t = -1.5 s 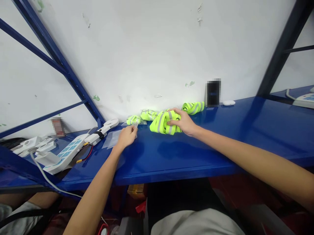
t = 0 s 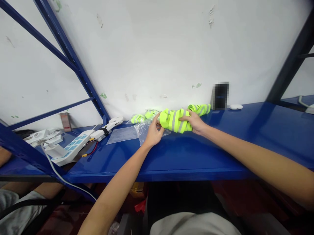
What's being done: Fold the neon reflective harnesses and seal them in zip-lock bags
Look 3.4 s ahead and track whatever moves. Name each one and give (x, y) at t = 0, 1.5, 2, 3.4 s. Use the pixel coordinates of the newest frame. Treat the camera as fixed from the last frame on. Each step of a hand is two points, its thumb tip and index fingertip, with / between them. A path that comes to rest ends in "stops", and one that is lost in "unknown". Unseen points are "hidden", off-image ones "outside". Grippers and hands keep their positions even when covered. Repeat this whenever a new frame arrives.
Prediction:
neon yellow reflective harness: (176, 121) (176, 128) (178, 132) (179, 133)
left hand: (165, 126)/(161, 113) (173, 140)/(161, 113) (173, 139)/(167, 114) (179, 147)/(175, 119)
right hand: (179, 119)/(181, 113) (177, 130)/(178, 123) (179, 131)/(168, 128) (177, 132)/(173, 129)

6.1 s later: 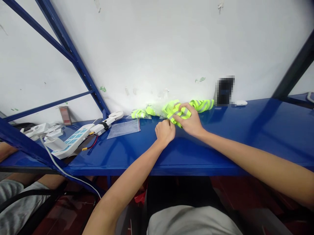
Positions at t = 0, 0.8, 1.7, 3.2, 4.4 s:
neon yellow reflective harness: (177, 113) (180, 114) hidden (177, 118) (170, 115)
clear zip-lock bag: hidden (166, 112) (169, 111) (173, 117) (169, 116)
right hand: (175, 116)/(179, 112) (183, 109)/(186, 104) unknown

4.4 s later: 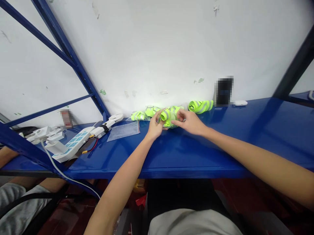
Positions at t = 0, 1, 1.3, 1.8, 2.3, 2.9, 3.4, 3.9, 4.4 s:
neon yellow reflective harness: (169, 117) (171, 118) (172, 121) (174, 125) (164, 122) (169, 119) (166, 121) (162, 126) (162, 129)
clear zip-lock bag: (168, 118) (171, 118) (172, 120) (174, 126) (165, 122) (169, 119) (166, 121) (162, 126) (163, 129)
left hand: (170, 117)/(166, 109) (171, 122)/(175, 118) (173, 122)/(175, 112) (172, 125)/(172, 121) (164, 113)/(158, 117) (161, 115)/(160, 118) (164, 108)/(163, 116) (167, 102)/(162, 112) (173, 107)/(166, 115)
right hand: (173, 122)/(179, 119) (179, 117)/(182, 120) (180, 120)/(178, 123) (177, 125)/(182, 130) (168, 135)/(167, 114) (172, 123)/(169, 111) (175, 114)/(170, 115) (172, 114)/(171, 121) (169, 120)/(173, 124)

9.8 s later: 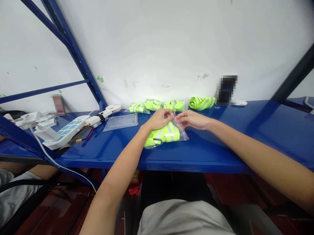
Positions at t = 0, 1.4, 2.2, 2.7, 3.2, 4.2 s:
neon yellow reflective harness: (162, 134) (162, 133) (169, 121) (175, 120) (178, 122) (183, 124)
clear zip-lock bag: (166, 133) (165, 132) (169, 119) (175, 119) (178, 121) (183, 124)
left hand: (175, 116)/(174, 119) (173, 114)/(172, 118) (160, 96)/(161, 102) (180, 102)/(178, 105) (183, 104)/(182, 108) (186, 111)/(184, 114)
right hand: (176, 123)/(175, 124) (173, 126)/(181, 127) (184, 105)/(185, 109) (186, 100)/(184, 104) (191, 103)/(188, 107) (193, 112)/(200, 115)

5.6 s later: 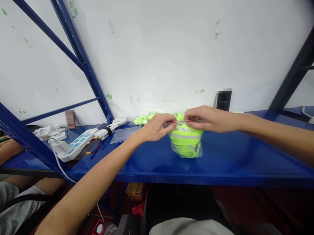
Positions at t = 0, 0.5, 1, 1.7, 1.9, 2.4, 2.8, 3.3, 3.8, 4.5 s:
neon yellow reflective harness: (186, 139) (181, 136) (178, 139) (178, 139) (179, 139) (179, 139) (175, 134) (162, 111) stops
clear zip-lock bag: (186, 138) (180, 136) (177, 139) (178, 139) (178, 139) (179, 138) (175, 133) (163, 110) stops
neon yellow reflective harness: (199, 115) (199, 115) (199, 115) (199, 115) (199, 115) (199, 115) (199, 115) (199, 115) (200, 120) (184, 149)
left hand: (174, 125)/(174, 129) (161, 110)/(165, 113) (176, 122)/(177, 125) (175, 122)/(175, 126) (175, 122)/(175, 125) (174, 122)/(174, 125) (171, 116)/(172, 118) (150, 111)/(151, 112) (156, 125)/(156, 129) (172, 128)/(174, 127)
right hand: (189, 125)/(193, 127) (182, 123)/(187, 126) (178, 125)/(181, 126) (178, 126)/(181, 126) (178, 126)/(180, 126) (178, 124)/(181, 126) (175, 120)/(177, 120) (189, 89)/(188, 93) (199, 112)/(200, 111) (189, 152)/(175, 135)

